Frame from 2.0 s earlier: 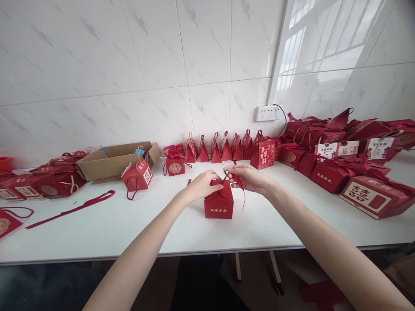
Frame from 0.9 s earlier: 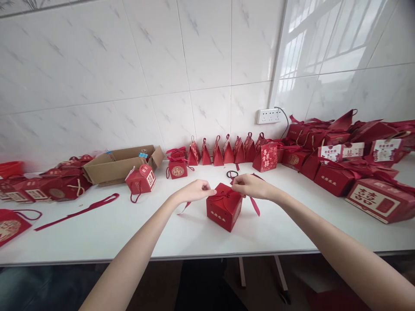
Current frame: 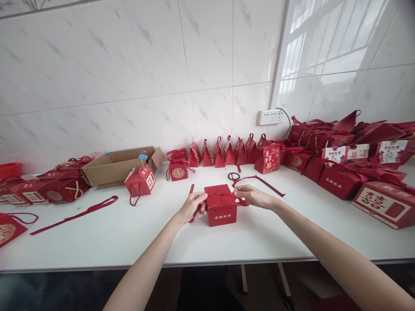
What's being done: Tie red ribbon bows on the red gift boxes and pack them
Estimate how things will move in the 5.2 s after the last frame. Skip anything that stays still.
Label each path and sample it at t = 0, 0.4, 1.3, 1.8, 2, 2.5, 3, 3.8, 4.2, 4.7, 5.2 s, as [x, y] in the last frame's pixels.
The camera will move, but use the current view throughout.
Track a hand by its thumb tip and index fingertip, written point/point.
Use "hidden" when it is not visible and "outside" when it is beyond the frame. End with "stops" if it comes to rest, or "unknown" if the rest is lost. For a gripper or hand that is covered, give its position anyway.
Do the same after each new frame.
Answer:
red square gift box with gold lettering: [220, 206] [224, 205] [224, 199] [224, 200] [224, 201] [225, 199] [224, 200] stops
red satin ribbon: [220, 198] [222, 196] [220, 185] [220, 186] [223, 184] [222, 181] [218, 183] [219, 184] stops
left hand: [211, 194]/[204, 204] [212, 196]/[209, 203] [213, 189]/[212, 189] [216, 189]/[215, 190] [220, 182]/[222, 186] [220, 177]/[221, 181] [212, 181]/[216, 182] [218, 176]/[217, 178] [216, 183]/[218, 182] [222, 182]/[223, 186] [222, 182]/[224, 190]
right hand: [233, 193]/[239, 197] [224, 192]/[229, 194] [223, 183]/[226, 179] [222, 184]/[222, 185] [223, 186]/[219, 186] [224, 181]/[223, 184] [221, 183]/[221, 186] [221, 184]/[219, 186] [222, 183]/[221, 186] stops

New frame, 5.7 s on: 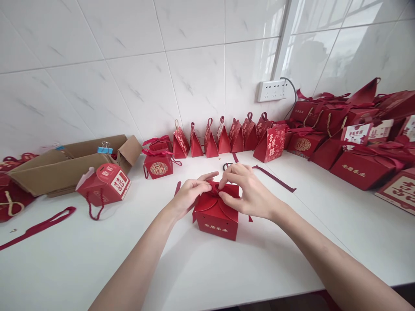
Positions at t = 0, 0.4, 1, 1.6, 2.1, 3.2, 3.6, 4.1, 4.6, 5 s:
left hand: [213, 186]/[211, 197] [211, 185]/[213, 193] [210, 184]/[211, 192] [202, 191]/[200, 199] [210, 188]/[203, 192] [208, 187]/[206, 191] [210, 182]/[205, 191] [208, 194]/[208, 189] [207, 189]/[205, 193] [206, 185]/[200, 191]
right hand: [224, 192]/[222, 193] [218, 191]/[216, 185] [221, 183]/[220, 189] [236, 189]/[238, 198] [224, 202]/[236, 200] [231, 199]/[233, 203] [230, 199]/[232, 203] [225, 198]/[234, 202] stops

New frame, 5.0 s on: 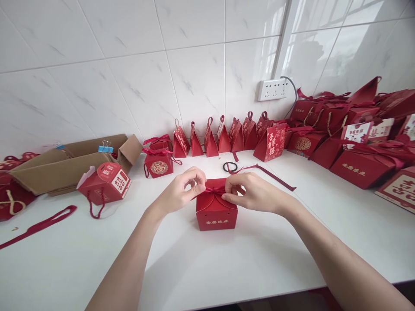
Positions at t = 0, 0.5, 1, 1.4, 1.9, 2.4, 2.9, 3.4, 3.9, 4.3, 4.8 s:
red square gift box with gold lettering: [217, 206] [217, 205] [218, 203] [220, 204] [222, 204] [222, 204] [222, 204] stops
red satin ribbon: [215, 190] [214, 193] [215, 192] [218, 192] [219, 192] [219, 191] [219, 191] [220, 192] [220, 192] [221, 194] [222, 195]
left hand: [206, 183]/[201, 189] [201, 197]/[198, 202] [201, 199]/[202, 203] [204, 200]/[205, 204] [206, 200]/[206, 206] [206, 199]/[206, 206] [206, 200]/[206, 205] [206, 200]/[207, 205] [206, 201]/[206, 206] [207, 201]/[208, 206] [208, 198]/[204, 206]
right hand: [227, 196]/[234, 200] [229, 197]/[231, 201] [240, 195]/[237, 205] [233, 194]/[236, 196] [229, 185]/[235, 199] [231, 185]/[232, 186] [237, 188]/[234, 191] [231, 188]/[232, 187] [233, 183]/[232, 185] [229, 185]/[231, 188] [231, 188]/[231, 187]

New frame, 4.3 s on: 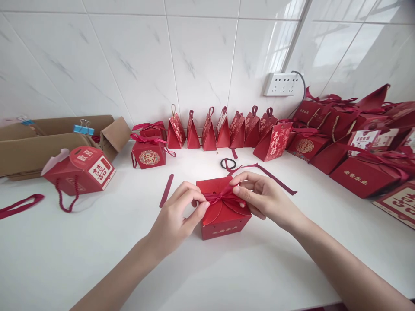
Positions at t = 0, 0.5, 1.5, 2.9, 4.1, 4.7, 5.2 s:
red square gift box with gold lettering: [223, 208] [224, 208] [223, 215] [213, 214] [210, 222] [219, 266] [224, 273]
red satin ribbon: [220, 196] [221, 197] [220, 203] [214, 197] [207, 220] [216, 266] [232, 288]
left hand: [203, 203]/[203, 209] [205, 199]/[199, 208] [196, 205]/[189, 218] [186, 184]/[187, 185] [205, 302]/outside [229, 273]/[192, 214] [236, 276]/[193, 227]
right hand: [230, 187]/[231, 189] [232, 189]/[232, 188] [238, 197]/[246, 191] [235, 198]/[245, 204] [230, 248]/[214, 194] [261, 297]/[257, 244] outside

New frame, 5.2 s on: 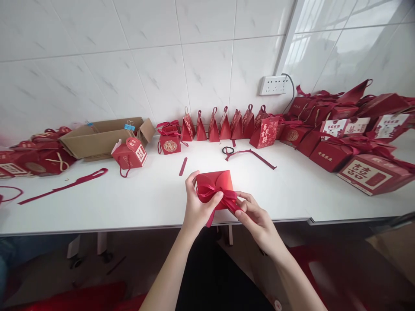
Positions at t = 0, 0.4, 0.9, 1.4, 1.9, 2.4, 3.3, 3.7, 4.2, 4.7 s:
red square gift box with gold lettering: [215, 190] [215, 189] [213, 184] [221, 188] [221, 189] [223, 193] [221, 208] [224, 207] stops
red satin ribbon: [217, 194] [217, 193] [212, 176] [218, 176] [217, 176] [222, 189] [219, 199] [222, 197] [224, 198] [228, 198]
left hand: [220, 190]/[199, 172] [218, 188]/[198, 170] [211, 184]/[197, 176] [205, 169]/[201, 177] [205, 176]/[205, 178] [202, 191]/[204, 197] [207, 190]/[204, 204] [205, 194]/[200, 198] [206, 197]/[206, 199] [226, 197]/[229, 198]
right hand: [237, 209]/[241, 221] [242, 214]/[251, 224] [229, 188]/[232, 197] [234, 160]/[244, 178] [225, 165]/[235, 176] [235, 185]/[242, 195] [231, 189]/[242, 203] [235, 186]/[246, 201] [239, 186]/[250, 202] [247, 199]/[252, 219]

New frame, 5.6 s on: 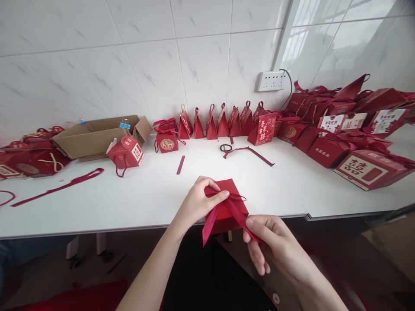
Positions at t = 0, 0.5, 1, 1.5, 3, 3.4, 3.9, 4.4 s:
red square gift box with gold lettering: [226, 206] [226, 206] [225, 206] [226, 206] [226, 209] [227, 214] [229, 216] [231, 216]
red satin ribbon: [226, 200] [226, 202] [227, 200] [225, 199] [227, 212] [229, 213] stops
left hand: [227, 190]/[219, 193] [229, 193]/[218, 194] [230, 201]/[218, 193] [229, 203]/[219, 192] [202, 215]/[204, 230] [207, 216]/[207, 234] [203, 218]/[208, 229] [205, 218]/[209, 229]
right hand: [246, 215]/[245, 242] [246, 237]/[254, 259] [243, 192]/[240, 200] [250, 204]/[245, 191] [238, 236]/[241, 178] [260, 207]/[252, 216] [248, 200]/[252, 214] [250, 200]/[251, 215]

